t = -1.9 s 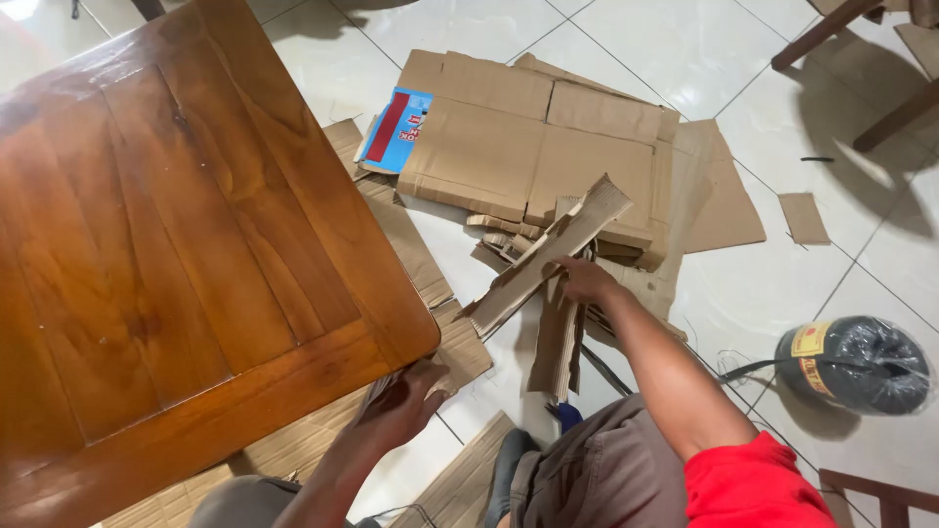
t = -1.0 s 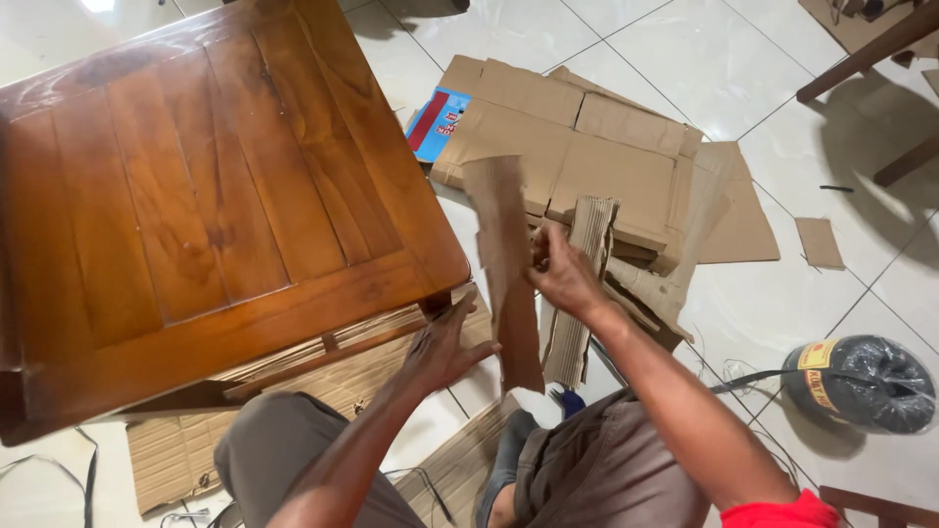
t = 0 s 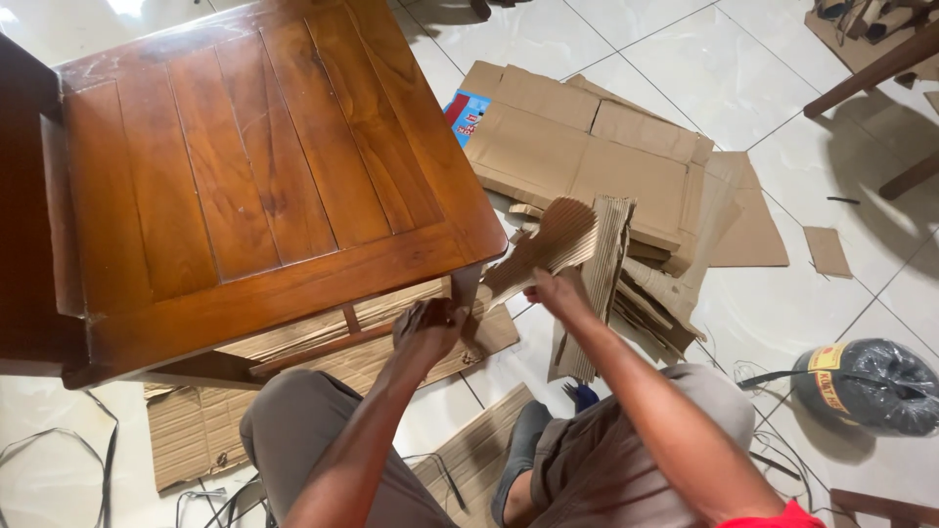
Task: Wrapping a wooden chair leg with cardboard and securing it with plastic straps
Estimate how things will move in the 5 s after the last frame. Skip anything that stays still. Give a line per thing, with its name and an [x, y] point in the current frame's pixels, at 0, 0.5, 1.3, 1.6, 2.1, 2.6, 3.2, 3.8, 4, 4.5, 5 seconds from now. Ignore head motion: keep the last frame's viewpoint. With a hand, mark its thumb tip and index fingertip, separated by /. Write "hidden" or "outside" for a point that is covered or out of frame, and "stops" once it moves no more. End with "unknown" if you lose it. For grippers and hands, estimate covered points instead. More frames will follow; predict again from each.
corrugated cardboard strip: [525, 264] [464, 296] [471, 287] [474, 287] [479, 290] [478, 289] [479, 286] [480, 306] [482, 311] [473, 316] [459, 334]
left hand: [458, 308]/[454, 316] [483, 310]/[451, 283] [509, 300]/[475, 264] [490, 279]/[478, 279] [503, 281]/[491, 291] [497, 293]/[488, 283] [489, 303]/[477, 282] [451, 319]/[416, 294] [421, 329]/[377, 320] [397, 353]/[363, 356] [368, 364]/[337, 366]
right hand: [528, 268]/[520, 291] [470, 327]/[489, 270] [477, 307]/[488, 279] [464, 315]/[485, 287] [468, 318]/[488, 288] [470, 319]/[484, 291] [478, 301]/[480, 248] [472, 297]/[478, 279] [480, 306]/[483, 298] [471, 311]/[475, 303] [444, 326]/[446, 311]

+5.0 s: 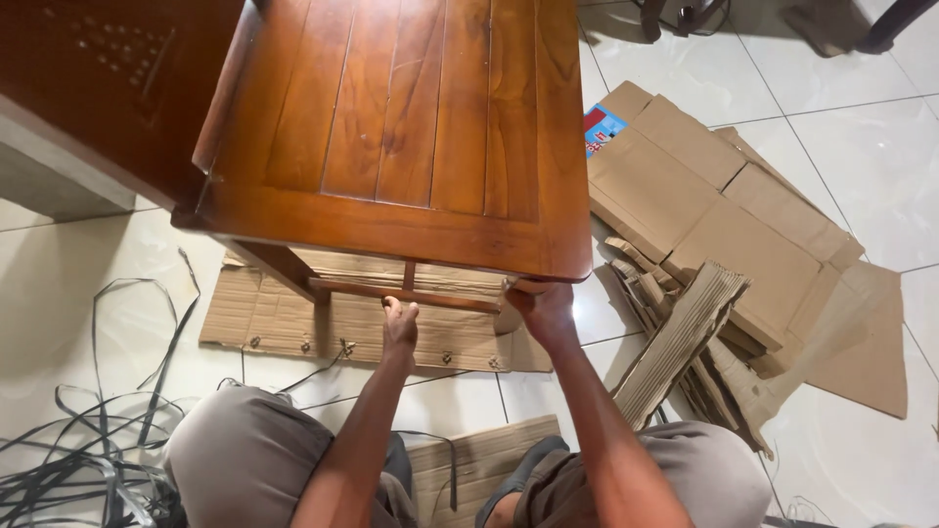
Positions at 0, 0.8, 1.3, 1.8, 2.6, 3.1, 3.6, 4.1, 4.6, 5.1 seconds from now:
corrugated cardboard strip: [509, 311] [467, 368] [485, 365] stops
left hand: [416, 305]/[388, 296] [394, 356]/[392, 340] [424, 361]/[426, 354] [392, 393]/[390, 386] [337, 444]/[337, 432] [312, 420]/[312, 410] outside outside outside outside
right hand: [502, 295]/[510, 283] [442, 363]/[473, 331] [463, 402]/[536, 357] [397, 450]/[405, 439] [357, 480]/[359, 474] [319, 475]/[326, 465] outside/[162, 514] outside outside outside

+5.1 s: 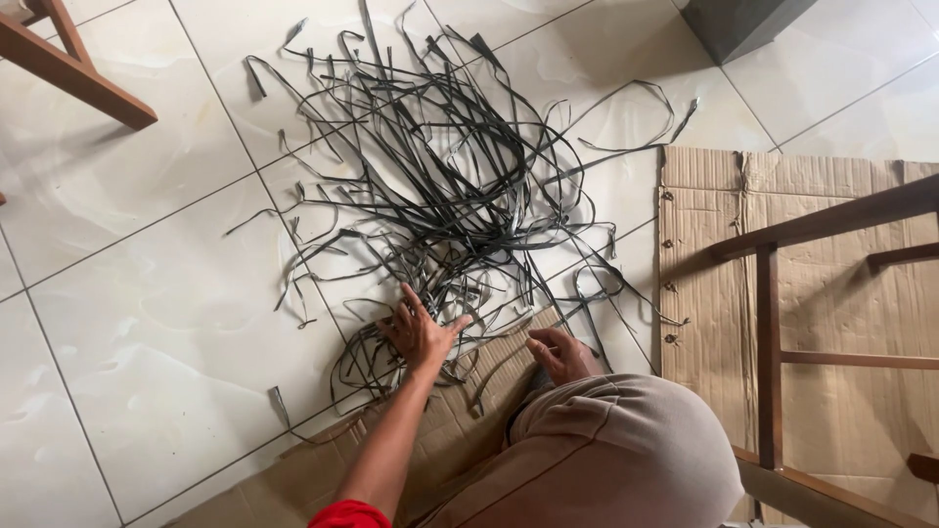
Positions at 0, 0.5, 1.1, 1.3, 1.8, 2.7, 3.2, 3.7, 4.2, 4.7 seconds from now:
black plastic strap: hidden hidden hidden hidden hidden [705, 329] [752, 359] [800, 404] outside outside
bunch of short black plastic straps: [433, 315] [494, 293] [582, 266] [586, 270] [583, 248] stops
left hand: [465, 317]/[402, 282] [487, 315]/[475, 307] [612, 247]/[588, 247] [590, 263]/[569, 261] [560, 269]/[566, 274] [724, 276]/[746, 283] [749, 281]/[756, 285] [865, 352]/[849, 364] outside outside/[922, 505]
right hand: [531, 344]/[528, 336] [565, 352]/[563, 343] [609, 382]/[611, 374] [613, 387]/[615, 379] [617, 383]/[617, 375] [706, 357]/[747, 329] [779, 394]/[764, 393] [789, 426]/[782, 422] outside outside

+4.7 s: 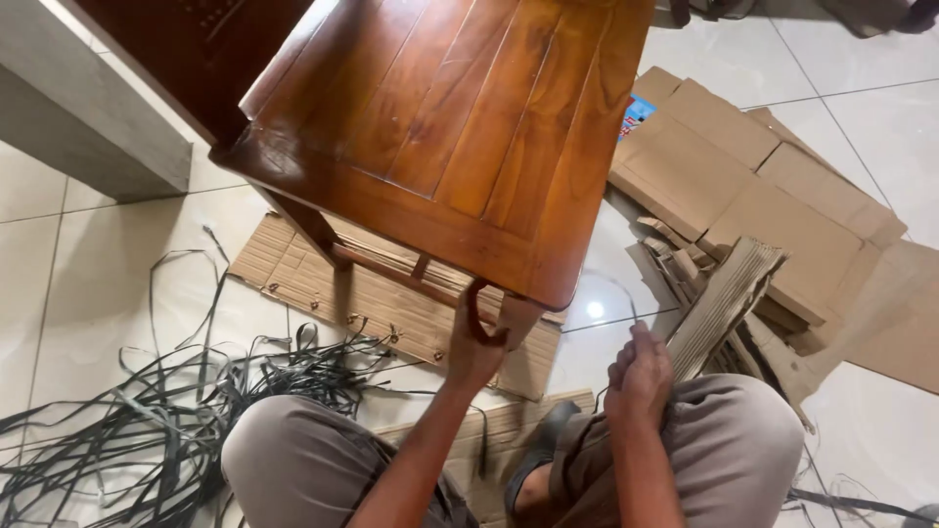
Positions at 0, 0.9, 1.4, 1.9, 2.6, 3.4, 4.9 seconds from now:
corrugated cardboard strip: [518, 317] [517, 309] [512, 315] [507, 315] [509, 307] [508, 299] [508, 299]
black plastic strap: [624, 293] [527, 311] [506, 301] [502, 301] [505, 313] [510, 313] [513, 319]
left hand: [504, 328]/[487, 280] [537, 315]/[525, 285] [495, 315]/[493, 270] [487, 273]/[488, 265] [485, 313]/[490, 315] [500, 318]/[497, 320] [519, 333]/[517, 338]
right hand: [638, 324]/[637, 334] [524, 311]/[541, 298] [512, 309]/[533, 285] [507, 307]/[531, 296] [514, 310]/[540, 300] [520, 314]/[537, 326] [514, 369]/[514, 355]

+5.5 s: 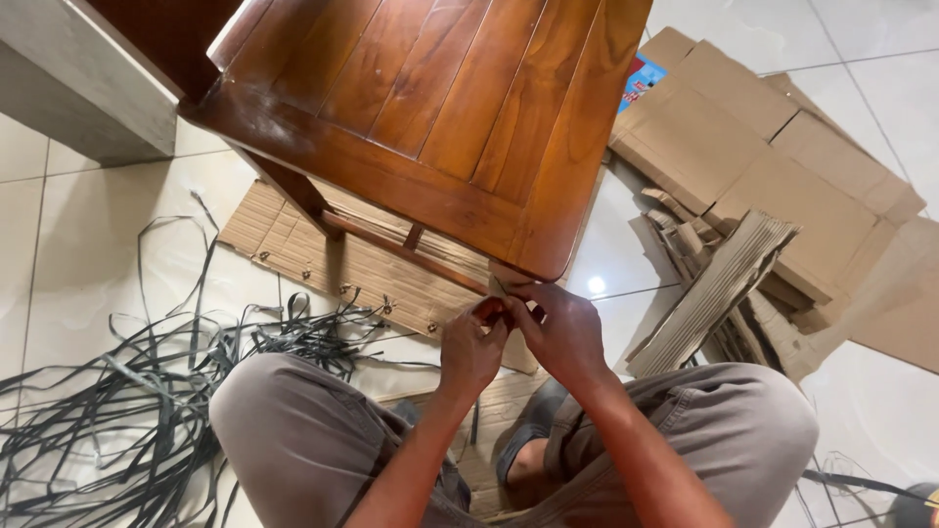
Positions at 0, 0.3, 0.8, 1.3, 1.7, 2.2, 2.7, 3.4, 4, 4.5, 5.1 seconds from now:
left hand: [507, 321]/[508, 322] [511, 324]/[513, 322] [506, 321]/[506, 314] [507, 308]/[508, 301] [511, 305]/[507, 305] [506, 298]/[510, 301] [511, 306]/[515, 304] [520, 310]/[519, 315] [518, 302]/[515, 303] [505, 290]/[511, 293] [499, 291]/[507, 292]
right hand: [512, 301]/[516, 298] [509, 301]/[515, 299] [517, 303]/[514, 308] [528, 305]/[522, 309] [529, 307]/[522, 298] [526, 315]/[516, 294] [534, 317]/[517, 294] [542, 324]/[521, 303] [526, 308]/[519, 303] stops

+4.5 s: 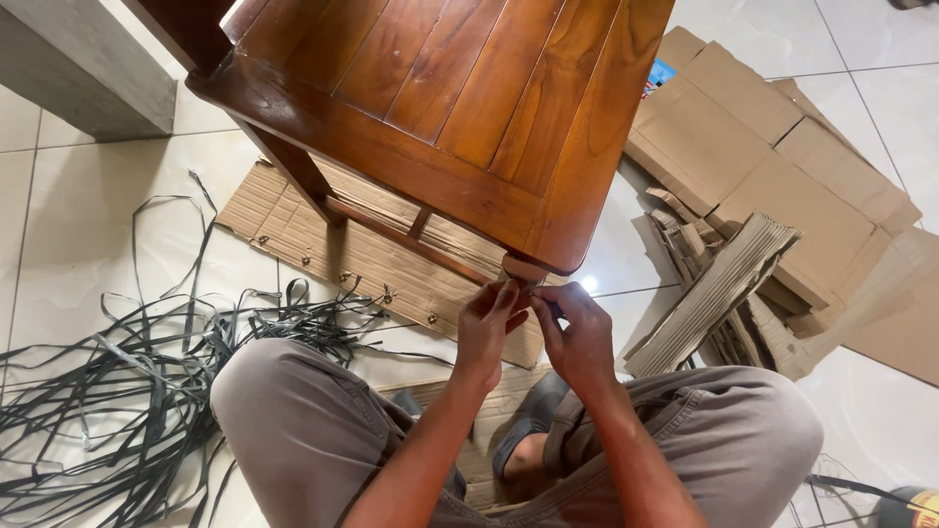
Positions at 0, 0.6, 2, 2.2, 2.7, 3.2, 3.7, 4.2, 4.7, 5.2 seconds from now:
left hand: [514, 284]/[520, 288] [509, 285]/[517, 286] [519, 294]/[511, 294] [513, 291]/[508, 291] [531, 302]/[531, 303] [537, 301]/[545, 301] [544, 305]/[551, 306] [536, 291]/[543, 280] [525, 296]/[532, 291] [529, 295]/[531, 295]
right hand: [533, 299]/[534, 295] [532, 298]/[532, 293] [556, 280]/[552, 281] [553, 276]/[550, 281] [553, 277]/[558, 288] [547, 284]/[552, 294] [555, 279]/[558, 288] [556, 277]/[560, 289] [547, 291]/[545, 289] [535, 293]/[535, 286]

